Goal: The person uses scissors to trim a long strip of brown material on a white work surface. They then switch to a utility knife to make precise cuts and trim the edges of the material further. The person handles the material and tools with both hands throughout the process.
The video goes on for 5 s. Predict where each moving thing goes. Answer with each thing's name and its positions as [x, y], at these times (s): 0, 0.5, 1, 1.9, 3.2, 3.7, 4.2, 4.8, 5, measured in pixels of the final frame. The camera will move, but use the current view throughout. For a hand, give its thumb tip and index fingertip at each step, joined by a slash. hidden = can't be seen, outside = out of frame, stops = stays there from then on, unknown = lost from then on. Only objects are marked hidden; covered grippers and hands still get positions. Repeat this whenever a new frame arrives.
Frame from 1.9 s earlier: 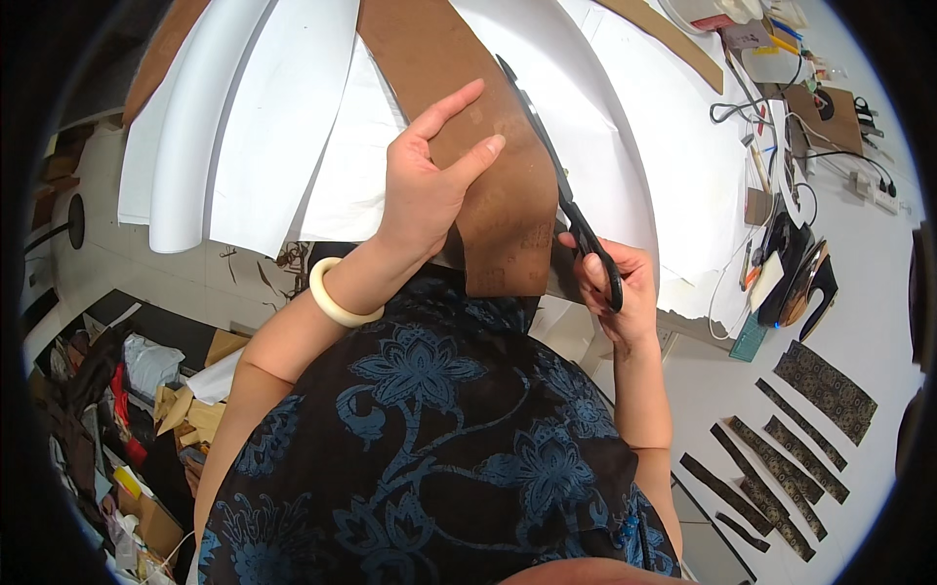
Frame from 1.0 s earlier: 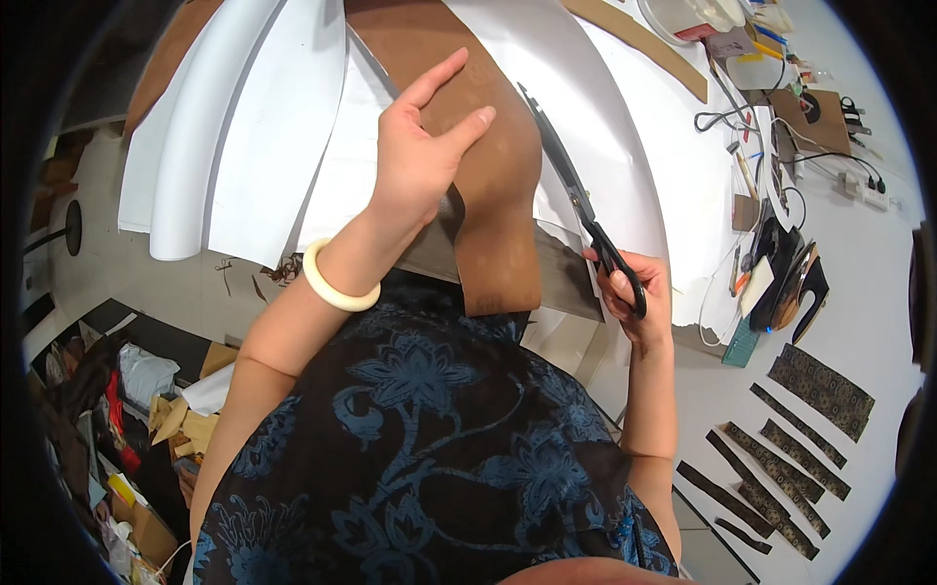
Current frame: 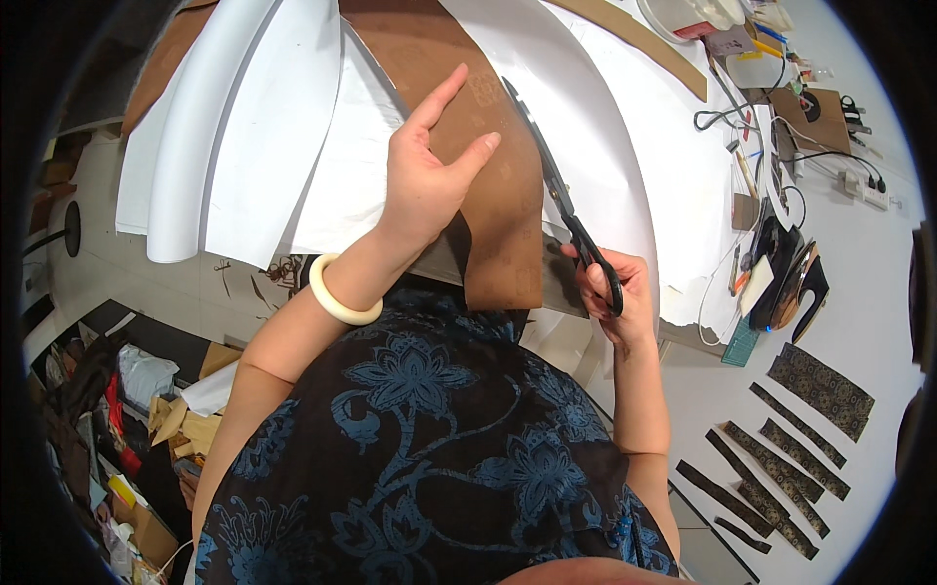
large black scissors: [562, 200] [563, 198] [559, 195] [557, 195] hidden [557, 185] [563, 191] [591, 208] [590, 204]
long brown leather strip: [471, 117] [470, 114] [472, 121] [474, 126] [480, 145] [478, 135] [466, 136] [516, 95] [516, 95]
glossy white backing paper strip: [593, 132] [593, 132] [593, 132] [593, 132] [593, 132] [593, 132] [566, 120] [567, 106] [569, 114]
left hand: [491, 138]/[470, 73] [490, 139]/[469, 71] [494, 145]/[474, 76] [498, 150]/[476, 87] [502, 165]/[481, 99] [488, 161]/[471, 100] [467, 19]/outside [503, 16]/outside [405, 83]/[372, 81]

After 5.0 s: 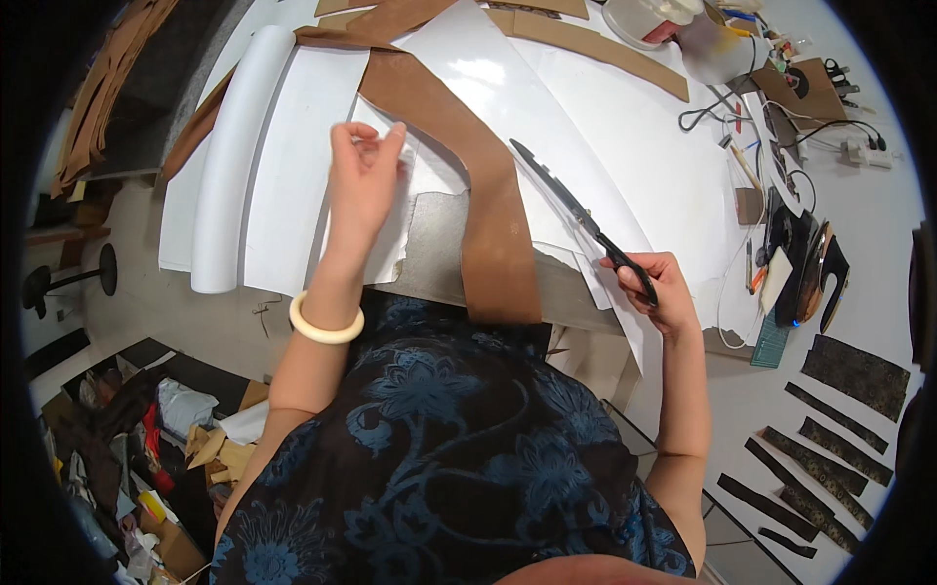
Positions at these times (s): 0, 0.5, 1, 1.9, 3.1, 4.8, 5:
large black scissors: [586, 221] [661, 146] [582, 90] [590, 28] [502, 132] [609, 249] [610, 260]
long brown leather strip: [454, 124] [418, 41] [404, 65] [311, 45] [498, 89] [491, 131] [500, 139]
glossy white backing paper strip: [553, 139] [587, 163] [549, 97] [517, 39] [601, 178] [578, 179] [579, 175]
left hand: [401, 133]/[375, 133] [513, 85]/[506, 56] [501, 129]/[508, 106] unknown
right hand: [614, 270]/[602, 265] [639, 204]/[638, 195] [517, 162]/[575, 146] [565, 86]/[591, 83] [507, 206]/[536, 183] [626, 318]/[619, 293] [627, 330]/[620, 302]

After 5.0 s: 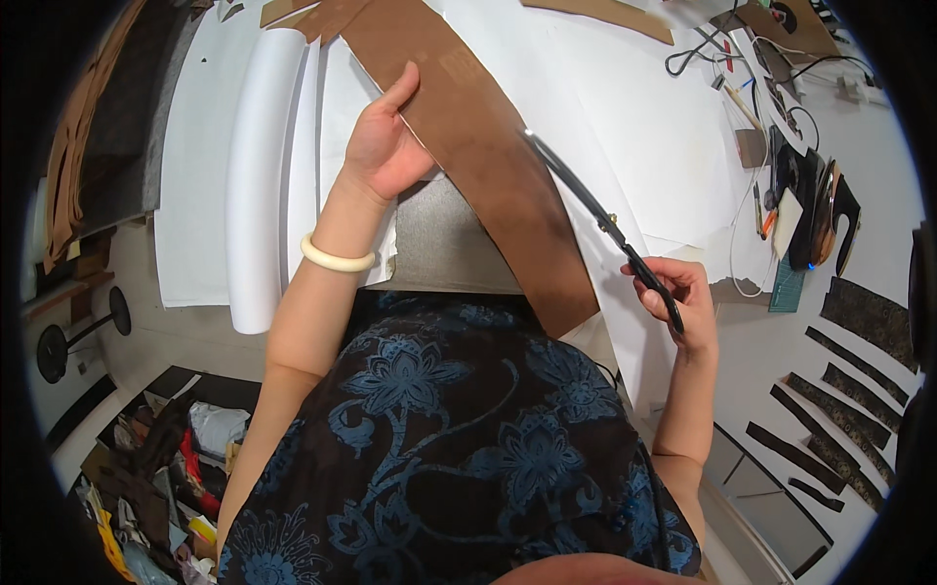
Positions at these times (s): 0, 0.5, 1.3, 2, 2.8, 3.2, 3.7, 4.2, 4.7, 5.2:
large black scissors: [609, 225] [617, 224] [579, 189] [571, 183] [571, 182] [555, 177] [543, 175] stops
long brown leather strip: [461, 124] [485, 129] [482, 135] [484, 132] [479, 128] [472, 136] [467, 148] [474, 154] stops
glossy white backing paper strip: [564, 139] [585, 156] [567, 138] [565, 140] [563, 136] [549, 133] stops
left hand: [413, 70]/[455, 61] [452, 111]/[471, 79] [458, 131]/[470, 101] [466, 135]/[475, 107] [462, 130]/[472, 105] [447, 99]/[429, 80] [474, 121]/[467, 99] [471, 126]/[461, 97] stops
right hand: [634, 297]/[625, 267] [637, 292]/[630, 268] [607, 248]/[584, 234] [599, 246]/[575, 230] [594, 245]/[576, 227] [588, 231]/[565, 227] [576, 220]/[554, 227] [568, 231]/[556, 225] stops

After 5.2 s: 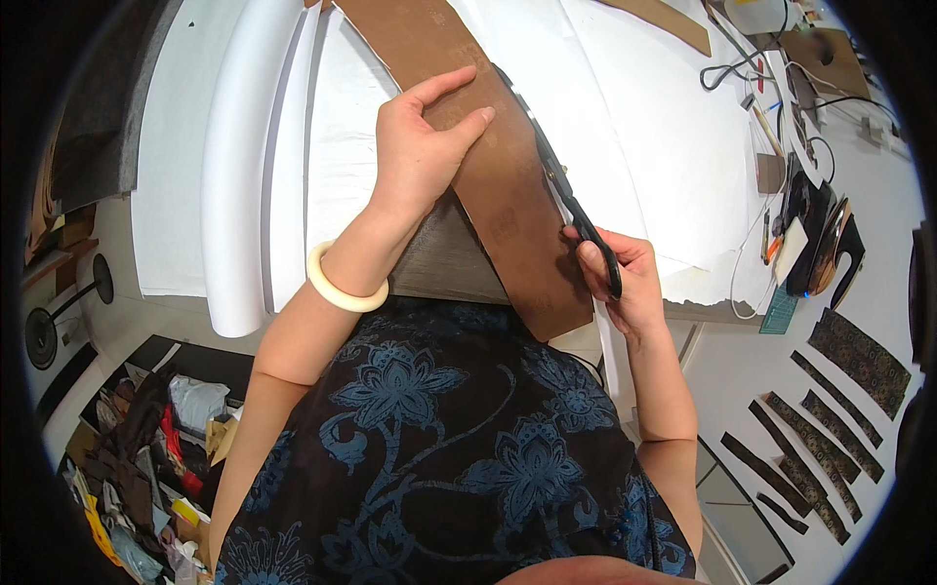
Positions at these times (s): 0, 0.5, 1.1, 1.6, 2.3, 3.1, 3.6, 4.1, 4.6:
large black scissors: [558, 177] [557, 176] [552, 155] [547, 149] [543, 147] [538, 129] [542, 126] [532, 101] [537, 89]
long brown leather strip: [486, 146] [486, 146] [487, 153] [485, 150] [482, 145] [474, 118] [477, 115] [472, 111] [451, 69]
right hand: [577, 243]/[563, 232] [576, 245]/[563, 233] [577, 213]/[556, 213] [566, 214]/[553, 205] [565, 206]/[551, 199] [552, 183]/[540, 177] [557, 178]/[544, 176] [558, 154]/[545, 162] [573, 135]/[550, 147]

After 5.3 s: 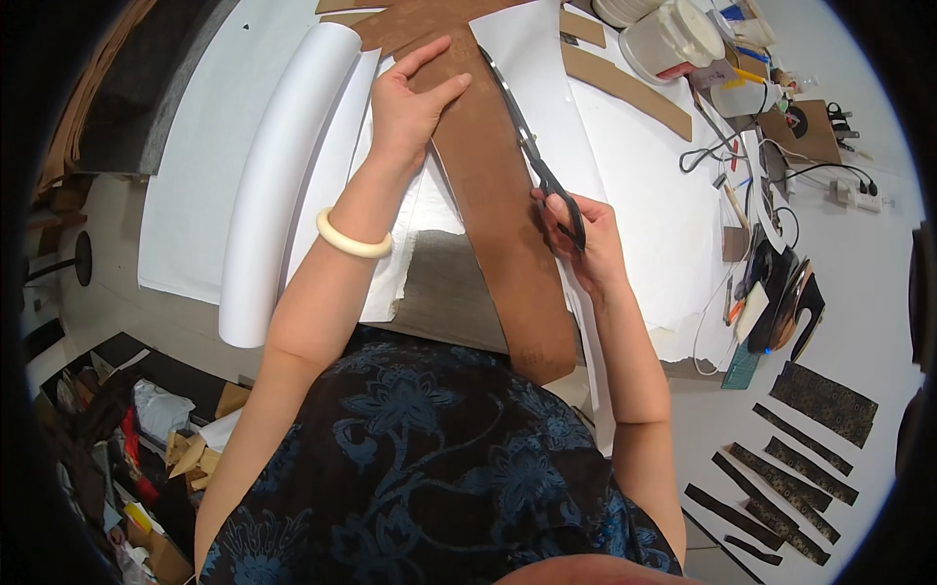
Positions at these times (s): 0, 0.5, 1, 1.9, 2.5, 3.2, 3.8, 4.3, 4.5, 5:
large black scissors: [531, 149] [533, 134] [526, 130] [514, 123] [512, 122] [505, 105] [502, 106] [505, 103] [534, 100] [688, 190]
long brown leather strip: [476, 139] [464, 131] [463, 128] [465, 128] [465, 127] [467, 124] [466, 122] [468, 120] [467, 119] [459, 133]
left hand: [469, 79]/[452, 43] [450, 67]/[432, 38] [444, 68]/[425, 41] [449, 69]/[428, 38] [447, 69]/[426, 38] [451, 71]/[433, 40] [454, 73]/[434, 41] [453, 74]/[433, 44] [450, 72]/[429, 41] [431, 64]/[426, 40]
right hand: [550, 195]/[532, 200] [568, 169]/[548, 190] unknown

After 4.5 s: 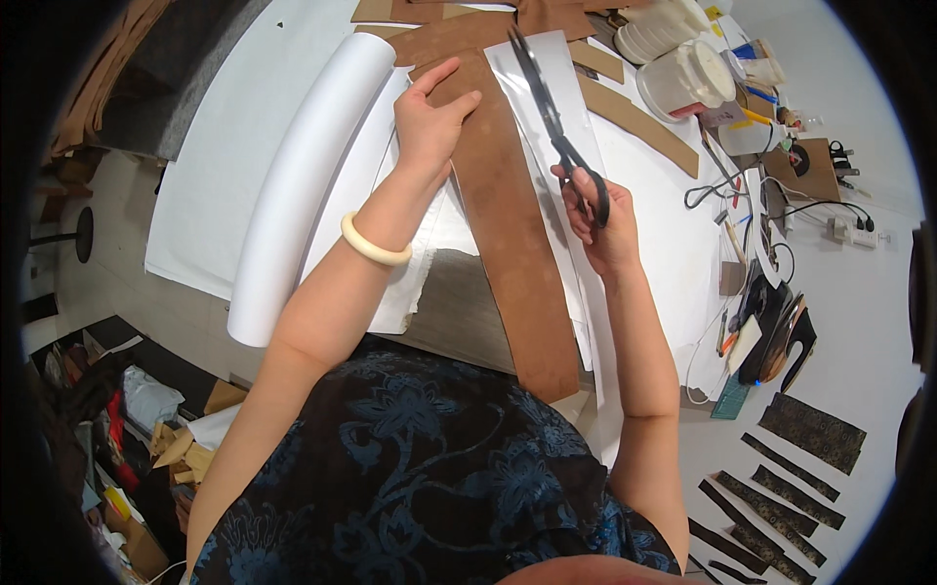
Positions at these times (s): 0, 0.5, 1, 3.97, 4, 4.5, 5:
large black scissors: [558, 133] [701, 235] [740, 365] stops
long brown leather strip: [489, 143] [478, 155] [519, 157] [600, 210] [599, 209] [586, 198] [576, 190]
glossy white backing paper strip: [580, 164] [580, 164] [622, 281] [661, 288] stops
left hand: [477, 96]/[459, 63] [460, 86]/[457, 62] [517, 83]/[530, 51] [522, 229]/[524, 218] [521, 230]/[522, 219] [471, 344]/[465, 338] [305, 205]/[258, 141]
right hand: [576, 170]/[553, 177] [674, 268]/[694, 255] [639, 288]/[654, 261] unknown

